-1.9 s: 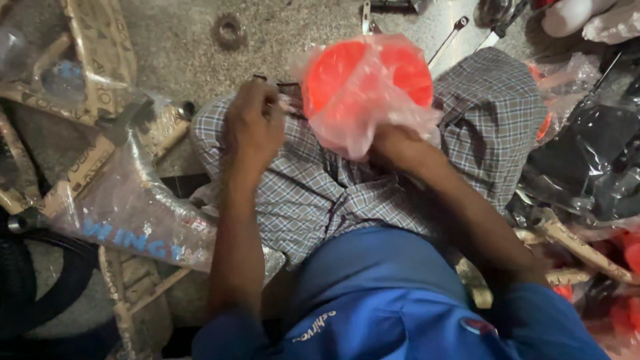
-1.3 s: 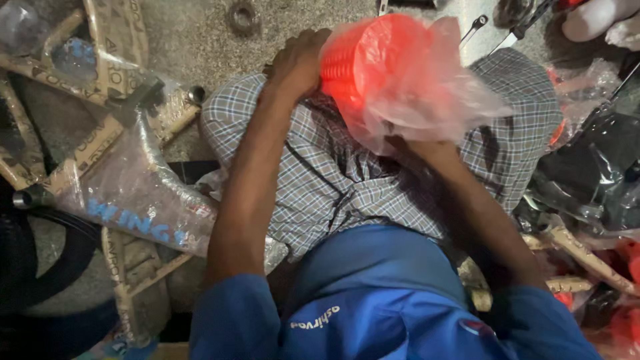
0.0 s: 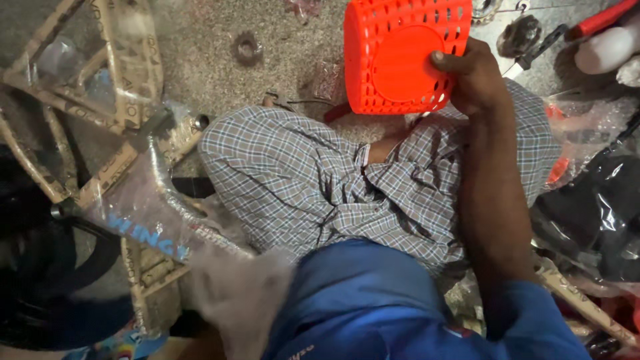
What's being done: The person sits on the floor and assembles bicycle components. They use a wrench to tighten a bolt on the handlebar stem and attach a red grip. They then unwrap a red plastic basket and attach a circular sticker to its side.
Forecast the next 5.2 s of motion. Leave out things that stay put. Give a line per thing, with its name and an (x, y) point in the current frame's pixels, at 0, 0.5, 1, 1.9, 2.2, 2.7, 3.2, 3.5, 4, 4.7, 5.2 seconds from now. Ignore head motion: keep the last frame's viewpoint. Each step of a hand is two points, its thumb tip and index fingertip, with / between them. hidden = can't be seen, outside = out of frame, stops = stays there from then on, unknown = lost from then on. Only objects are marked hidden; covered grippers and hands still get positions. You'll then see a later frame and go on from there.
red perforated plastic basket: (407, 55) (408, 62) (417, 62) (351, 101) (370, 104) (384, 124) (369, 114) (377, 114) (345, 71) (365, 75) (370, 79)
red and white star disc: hidden hidden hidden (317, 98) (341, 95) (357, 123) (382, 146) (496, 47) (479, 51) (418, 89) (407, 98)
left hand: (223, 306)/(222, 297) (226, 326)/(225, 321) (236, 306)/(236, 301) (235, 289)/(237, 287) (239, 234)/(239, 229) (367, 78)/(369, 74) (339, 64)/(340, 58) (410, 157)/(396, 149) (358, 114)/(355, 100) (352, 89)/(362, 68) (366, 96)/(376, 74)
right hand: (433, 57)/(427, 41) (430, 63)/(425, 47) (438, 61)/(433, 43) (357, 155)/(340, 141) (356, 160)/(346, 138) (364, 128)/(371, 104) (408, 162)/(395, 146) (498, 50)/(503, 40) (491, 53)/(482, 48) (432, 102)/(441, 58) (424, 103)/(426, 69)

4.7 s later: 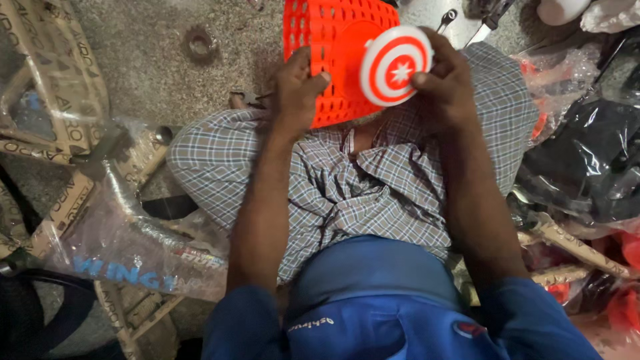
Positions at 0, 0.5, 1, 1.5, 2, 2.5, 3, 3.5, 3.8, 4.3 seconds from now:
red perforated plastic basket: (338, 60) (344, 63) (336, 62) (340, 61) (342, 63) (340, 64) (344, 68) (325, 74) (319, 79) (317, 77)
red and white star disc: (396, 66) (385, 78) (391, 79) (395, 79) (385, 85) (378, 78) (382, 77) (379, 77) (366, 90) (396, 71)
left hand: (327, 77)/(333, 53) (342, 82)/(349, 56) (344, 82)/(346, 64) (345, 84)/(350, 58) (358, 91)/(353, 70) (367, 91)/(351, 67) (370, 85)/(352, 70) (335, 91)/(353, 76) (343, 79)/(355, 60) (331, 72)/(347, 53)
right hand: (414, 78)/(415, 30) (405, 80)/(400, 44) (408, 81)/(408, 43) (411, 81)/(411, 43) (399, 83)/(403, 50) (394, 81)/(399, 48) (398, 77)/(400, 43) (358, 130)/(382, 44) (350, 145)/(358, 71) (413, 89)/(400, 40)

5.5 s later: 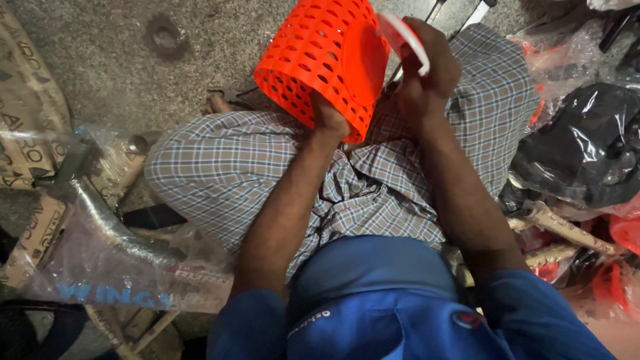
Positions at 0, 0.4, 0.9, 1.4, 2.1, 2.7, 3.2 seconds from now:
red perforated plastic basket: (322, 68) hidden hidden hidden hidden hidden (339, 73)
red and white star disc: (404, 42) (392, 42) (376, 65) (376, 65) (407, 52) (411, 54) (407, 63)
right hand: (408, 46)/(409, 26) (402, 53)/(398, 29) (383, 74)/(381, 47) (379, 80)/(379, 50) (413, 59)/(411, 43) (415, 65)/(424, 40) (414, 67)/(415, 41)

